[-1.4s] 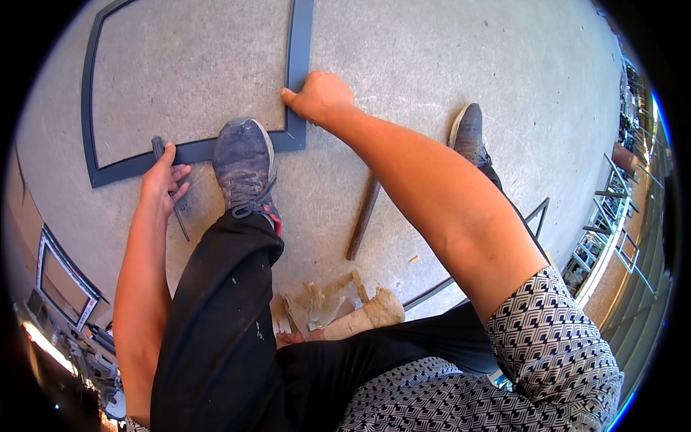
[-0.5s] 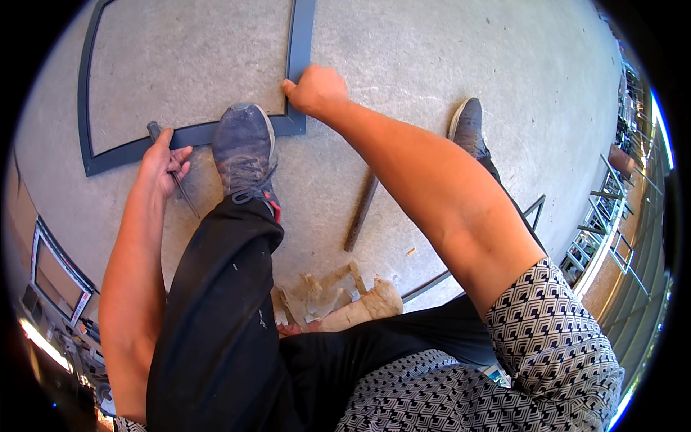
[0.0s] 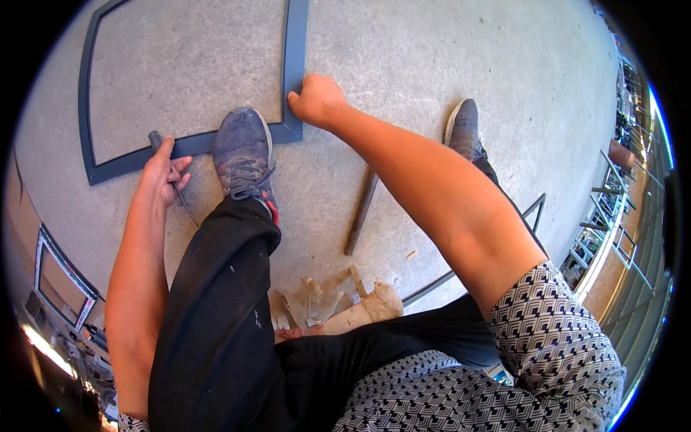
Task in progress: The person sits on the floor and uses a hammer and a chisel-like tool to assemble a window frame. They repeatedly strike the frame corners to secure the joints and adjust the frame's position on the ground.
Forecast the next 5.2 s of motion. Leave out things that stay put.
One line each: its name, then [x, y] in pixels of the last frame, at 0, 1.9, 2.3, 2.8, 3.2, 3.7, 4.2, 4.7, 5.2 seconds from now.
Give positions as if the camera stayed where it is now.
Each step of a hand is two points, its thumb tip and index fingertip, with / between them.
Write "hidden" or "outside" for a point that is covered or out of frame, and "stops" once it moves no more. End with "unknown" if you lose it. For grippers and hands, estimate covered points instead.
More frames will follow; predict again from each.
rusty claw hammer: [365, 199] [330, 166] stops
black-handled chisel-like tool: [170, 177] [169, 179] [139, 136] [235, 115] [237, 125] [237, 124] [241, 123] [243, 122] [246, 127]
left hand: [169, 136]/[182, 158] [170, 140]/[179, 162] [136, 110]/[151, 121] [255, 110]/[255, 111] [255, 120]/[253, 120] [256, 122]/[254, 119] [261, 120]/[258, 121] [263, 122]/[261, 118] [268, 128]/[262, 122]
right hand: [287, 97]/[306, 96] [317, 179]/[326, 181] [318, 177]/[327, 179] [319, 176]/[327, 180] [317, 175]/[324, 180] stops

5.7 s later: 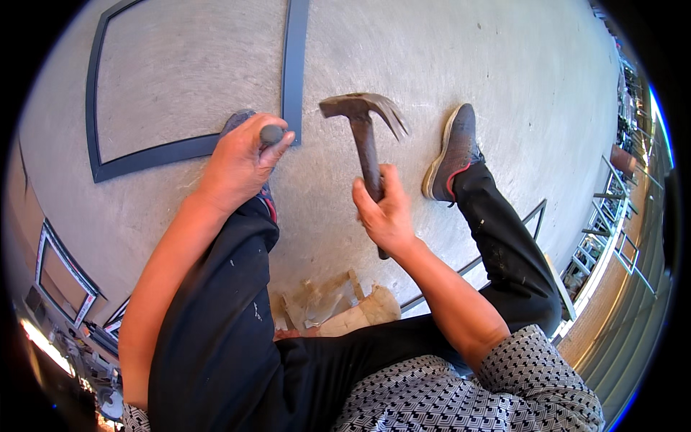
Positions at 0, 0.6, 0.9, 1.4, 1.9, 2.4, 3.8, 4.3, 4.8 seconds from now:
rusty claw hammer: [368, 160] [467, 185] [385, 174] [398, 169] [392, 166] [391, 161] [392, 170] [391, 166] [494, 171]
black-handled chisel-like tool: [272, 135] [296, 133] [294, 134] [248, 129] [249, 131] [279, 130] [257, 115] [266, 116] [301, 121]
left hand: [293, 138]/[284, 134] [301, 143]/[299, 132] [299, 143]/[294, 134] [267, 129]/[265, 127] [269, 129]/[264, 128] [294, 135]/[286, 131] [276, 114]/[271, 115] [286, 119]/[279, 118] [311, 129]/[300, 127]
right hand: [356, 183]/[370, 181] [403, 231]/[409, 212] [381, 210]/[402, 206] [393, 202]/[406, 210] [387, 200]/[403, 210] [387, 202]/[400, 200] [386, 200]/[401, 210] [385, 199]/[399, 208] [422, 211]/[427, 196]

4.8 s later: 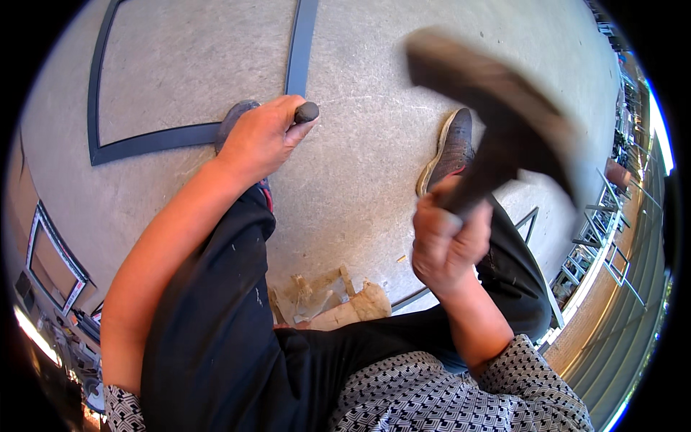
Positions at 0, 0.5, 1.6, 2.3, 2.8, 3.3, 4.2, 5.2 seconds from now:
dark grey rectangular window frame: [195, 52] [195, 52] [195, 52] [195, 52] [195, 54] [195, 52] [170, 46] [202, 64]
rusty claw hammer: [488, 164] [416, 149] [418, 129] [401, 157] [380, 186] [370, 176] stops
black-handled chisel-like tool: [302, 114] [260, 99] [284, 104] [233, 91] [164, 177] [168, 168] [127, 144] [114, 109]
left hand: [312, 123]/[300, 120] [282, 100]/[274, 103] [301, 109]/[290, 111] [239, 88]/[242, 94] [171, 136]/[172, 158] [177, 125]/[175, 148] [134, 117]/[133, 131] [120, 106]/[110, 115]
right hand: [418, 201]/[423, 189] [398, 184]/[409, 189] [397, 174]/[409, 173] [382, 170]/[387, 185] [367, 193]/[371, 204] [341, 151]/[349, 155] [350, 168]/[358, 172] [345, 170]/[350, 173]

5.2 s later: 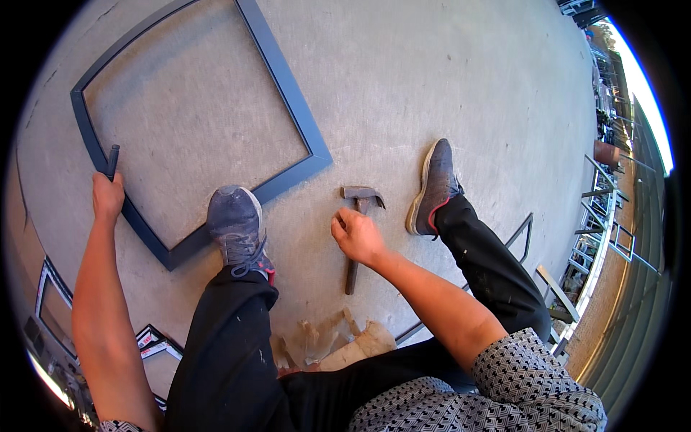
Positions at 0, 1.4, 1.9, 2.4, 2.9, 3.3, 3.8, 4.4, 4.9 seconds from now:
dark grey rectangular window frame: [189, 124] [178, 129] stops
rusty claw hammer: [357, 230] [357, 230] [357, 230] [357, 230] [359, 232] [352, 218] [329, 215] [332, 215] [334, 218]
black-handled chisel-like tool: [111, 173] [163, 241] [162, 235] [164, 236] [166, 236] [166, 236] [168, 235] [154, 182] [233, 181]
left hand: [117, 170]/[108, 179] [178, 240]/[168, 225] [175, 235]/[163, 222] [178, 234]/[165, 223] [178, 235]/[165, 222] [178, 235]/[164, 222] [180, 234]/[165, 220] [170, 170]/[173, 165] [252, 177]/[250, 172]
right hand: [335, 221]/[340, 223] [304, 170]/[297, 166] [300, 170]/[292, 164] [323, 204]/[331, 193] [349, 246]/[363, 242] [344, 224]/[350, 226] [323, 218]/[331, 218] [319, 219]/[330, 221] [315, 219]/[324, 225]

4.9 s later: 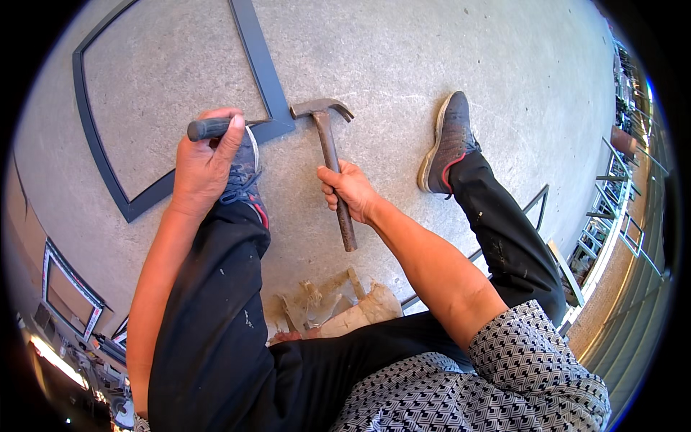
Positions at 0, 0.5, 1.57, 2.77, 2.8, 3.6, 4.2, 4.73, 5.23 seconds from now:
rusty claw hammer: [331, 161] [330, 161] [330, 161] [355, 166] [355, 161] [395, 151] [384, 148] [379, 148] [369, 170]
black-handled chisel-like tool: [221, 127] [229, 127] [233, 128] [278, 124] [280, 123] [241, 118] [240, 119] [262, 120] [284, 128]
left hand: [241, 121]/[240, 118] [249, 123]/[246, 120] [253, 125]/[251, 121] [284, 131]/[282, 124] [284, 132]/[282, 124] [257, 118]/[254, 119] [256, 118]/[252, 120] [277, 121]/[269, 119] [283, 131]/[277, 123]
right hand: [317, 170]/[327, 176] [316, 169]/[325, 176] [316, 171]/[325, 175] [358, 199]/[377, 189] [359, 198]/[379, 189] [387, 187]/[401, 197] [377, 188]/[393, 199] [372, 192]/[389, 197] [362, 207]/[386, 201]

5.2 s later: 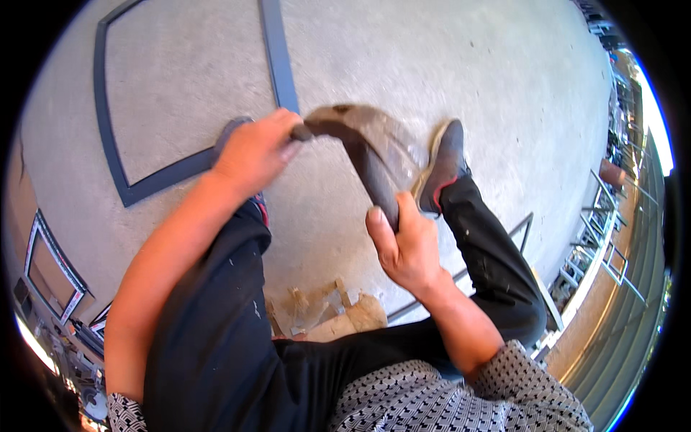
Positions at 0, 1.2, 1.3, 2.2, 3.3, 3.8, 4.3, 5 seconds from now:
rusty claw hammer: [376, 178] [389, 156] [389, 156] [390, 168] [394, 152] [418, 138] [389, 158] [353, 209]
black-handled chisel-like tool: [297, 133] [268, 108] [268, 108] [295, 116] [276, 103] [293, 116] [289, 113] [130, 189]
left hand: [296, 135]/[292, 127] [285, 110]/[279, 113] [285, 112]/[278, 114] [304, 123]/[296, 119] [293, 107]/[281, 113] [300, 121]/[293, 118] [302, 119]/[291, 118] [138, 170]/[123, 179]
right hand: [366, 212]/[386, 209] [378, 195]/[391, 204] [378, 195]/[391, 204] [381, 206]/[397, 205] [383, 192]/[395, 199] [401, 193]/[405, 199] [377, 196]/[389, 202] [342, 224]/[352, 229]

